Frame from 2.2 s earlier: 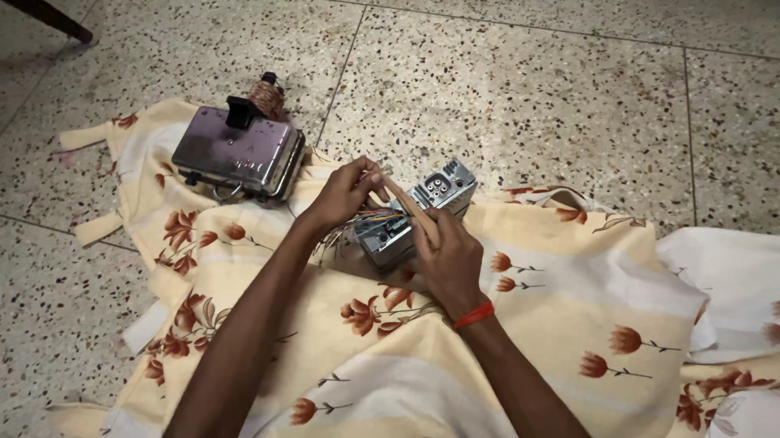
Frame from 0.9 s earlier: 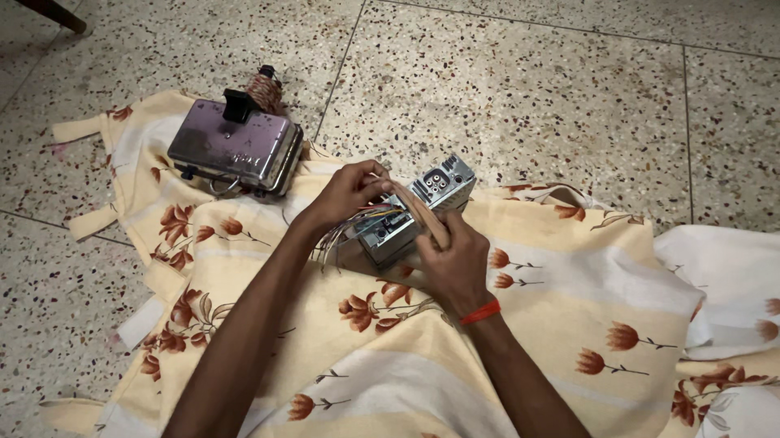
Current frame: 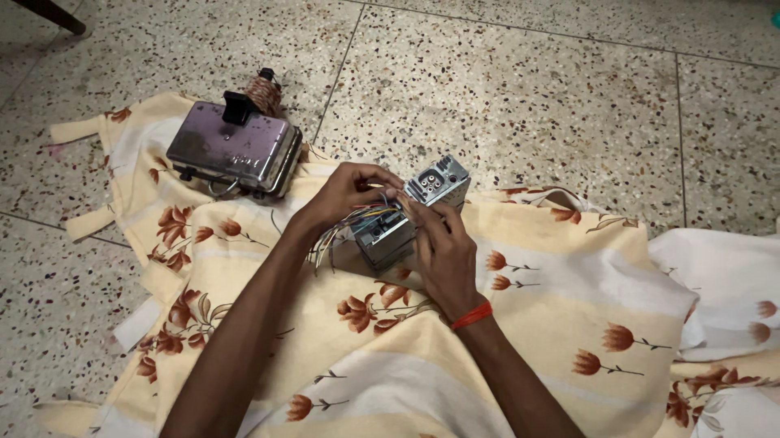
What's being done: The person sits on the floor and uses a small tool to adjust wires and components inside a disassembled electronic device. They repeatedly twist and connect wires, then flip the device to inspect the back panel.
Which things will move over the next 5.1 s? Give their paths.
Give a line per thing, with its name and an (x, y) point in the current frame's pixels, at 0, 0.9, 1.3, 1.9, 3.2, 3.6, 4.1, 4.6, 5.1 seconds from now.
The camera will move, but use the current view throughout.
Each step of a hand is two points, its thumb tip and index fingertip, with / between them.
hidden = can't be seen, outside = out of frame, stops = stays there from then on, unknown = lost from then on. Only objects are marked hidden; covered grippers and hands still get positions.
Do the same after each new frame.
right hand: (423, 229)/(414, 204) (414, 214)/(414, 204) (413, 218)/(418, 209) (415, 219)/(410, 199) (415, 215)/(418, 208) (416, 215)/(418, 205) (413, 218)/(419, 212) stops

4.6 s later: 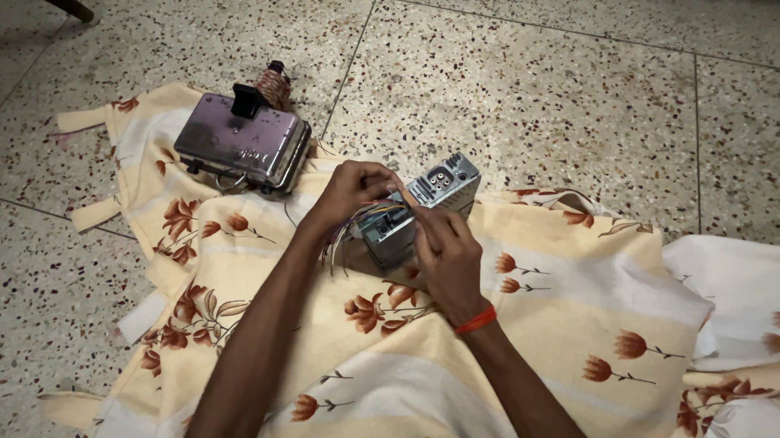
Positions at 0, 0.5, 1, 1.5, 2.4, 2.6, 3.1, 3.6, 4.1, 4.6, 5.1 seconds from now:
grey metal car stereo with wires: (417, 213) (421, 214) (422, 215) (420, 215) (419, 213) (420, 212) (422, 212) (427, 211) (445, 208) (438, 213) (437, 216)
tan cloth rag: (417, 211) (418, 208) (422, 214) (419, 210) (421, 203) (420, 202) (423, 213) (433, 279) (464, 249) (454, 253) (471, 221)
left hand: (393, 188)/(397, 186) (397, 185)/(396, 186) (400, 194)/(404, 191) (396, 191)/(399, 193) (359, 231)/(362, 191) (354, 227)/(356, 200) (369, 220)/(366, 186) (396, 206)/(392, 204) (453, 217)/(432, 216) (444, 214)/(432, 213) (436, 212)/(423, 215)
right hand: (419, 228)/(418, 208) (422, 223)/(423, 207) (431, 237)/(433, 216) (424, 228)/(422, 202) (438, 218)/(438, 215) (434, 219)/(438, 216) (421, 234)/(435, 230) (429, 230)/(413, 243) (462, 202)/(439, 200) (456, 209)/(444, 223) (462, 218)/(465, 221)

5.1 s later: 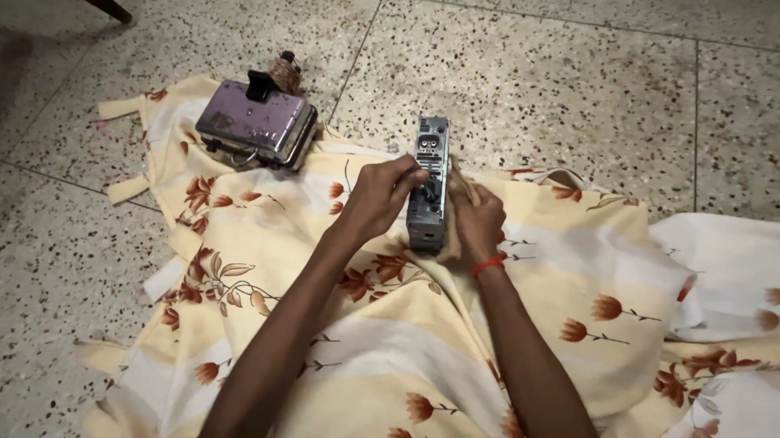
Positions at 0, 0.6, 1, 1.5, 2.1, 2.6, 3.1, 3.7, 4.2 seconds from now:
grey metal car stereo with wires: (429, 184) (430, 181) (436, 175) (436, 174) (433, 175) (440, 175) (433, 171) stops
tan cloth rag: (464, 192) (442, 188) (466, 187) (477, 189) (468, 193) (469, 196) (444, 194) (426, 192) (433, 194)
left hand: (424, 174)/(413, 178) (426, 202)/(415, 176) (440, 164)/(441, 158) (456, 164)/(455, 157) (425, 191)/(441, 158) (447, 173)/(448, 157) (432, 172)/(430, 155) (414, 159)/(422, 139) (405, 198)/(418, 179)
right hand: (455, 189)/(459, 193) (429, 200)/(436, 177) (439, 198)/(459, 199) (439, 198)/(463, 162) (439, 201)/(454, 175) (443, 200)/(455, 199) (447, 200)/(448, 207) (438, 196)/(436, 187) (430, 203)/(431, 186)

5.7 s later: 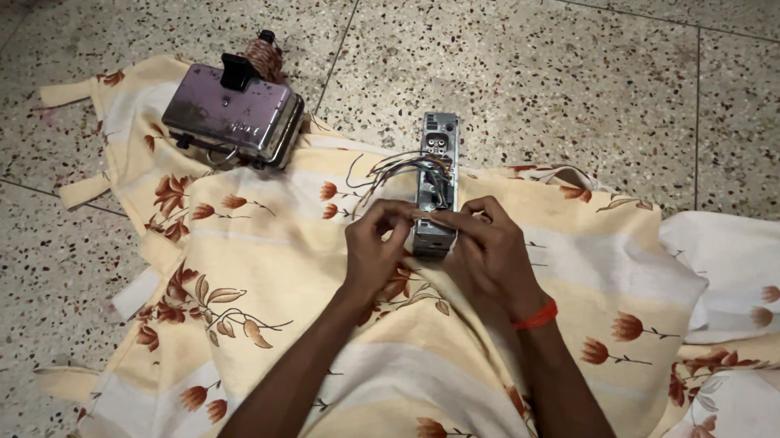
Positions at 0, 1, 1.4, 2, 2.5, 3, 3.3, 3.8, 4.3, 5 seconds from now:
tan cloth rag: (429, 217) (426, 213) (448, 217) (434, 215) (432, 214) (427, 213) (428, 215) (436, 218) (430, 214) (441, 220)
left hand: (403, 220)/(409, 211) (403, 209)/(409, 207) (428, 226)/(431, 214) (417, 215)/(419, 208) (423, 218)/(423, 201) (411, 211)/(412, 209) (416, 214)/(414, 210) (402, 207)/(404, 206) (405, 211)/(407, 211) (421, 220)/(422, 204)
right hand: (467, 235)/(441, 212) (445, 223)/(441, 210) (471, 219)/(464, 210) (462, 223)/(454, 215) (446, 229)/(439, 211) (437, 220)/(438, 206) (438, 218)/(439, 208) (435, 221)/(439, 211) (448, 218)/(444, 207) (436, 221)/(438, 209)

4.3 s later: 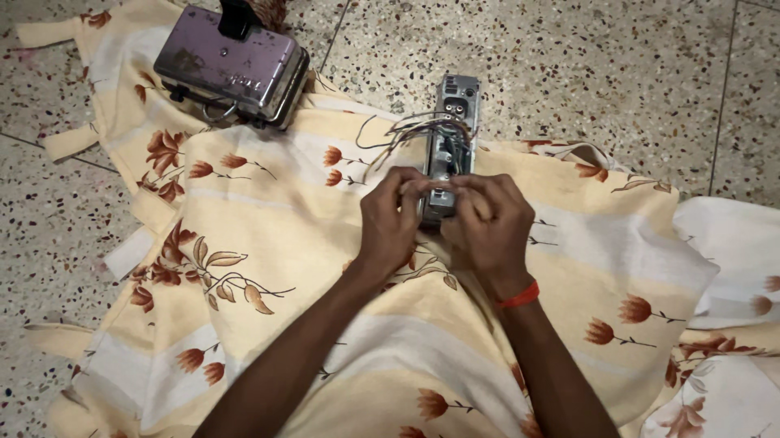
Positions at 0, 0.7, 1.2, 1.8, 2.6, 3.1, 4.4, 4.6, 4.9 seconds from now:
left hand: (417, 182)/(419, 181) (434, 191)/(436, 175) (418, 179)/(422, 177) (430, 183)/(428, 178) (434, 188)/(435, 179) (426, 184)/(426, 179) (436, 194)/(440, 179) stops
right hand: (462, 191)/(459, 179) (450, 193)/(452, 181) (447, 189)/(451, 179) (457, 191)/(457, 179) (466, 198)/(458, 186) (458, 197)/(453, 183) (457, 197)/(459, 185) (455, 197)/(457, 187) (462, 202)/(469, 193)

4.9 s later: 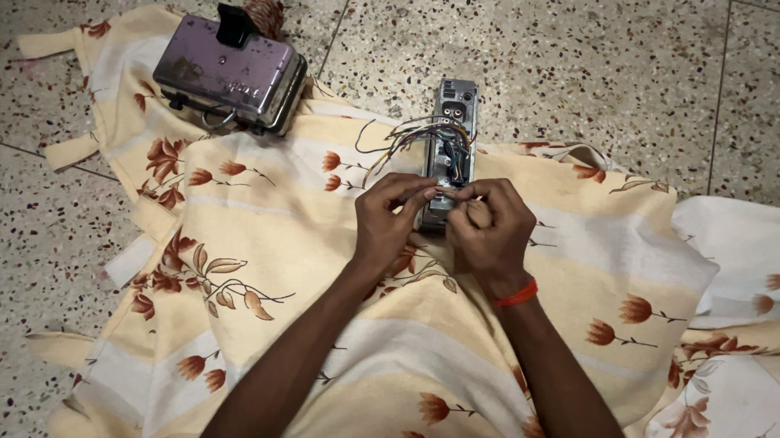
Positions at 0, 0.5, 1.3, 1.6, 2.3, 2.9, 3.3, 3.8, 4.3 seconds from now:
left hand: (432, 193)/(433, 178) (417, 182)/(420, 179) (425, 186)/(424, 183) (428, 188)/(429, 180) (417, 180)/(422, 183) (431, 195)/(430, 187) (429, 193)/(429, 189) (427, 197)/(429, 186) (423, 198)/(428, 186)
right hand: (460, 204)/(466, 194) (459, 202)/(456, 191) (450, 195)/(451, 180) (466, 190)/(465, 190) (446, 192)/(455, 184) (452, 194)/(452, 188) (450, 197)/(459, 190) (456, 203)/(454, 184) (464, 203)/(457, 191)

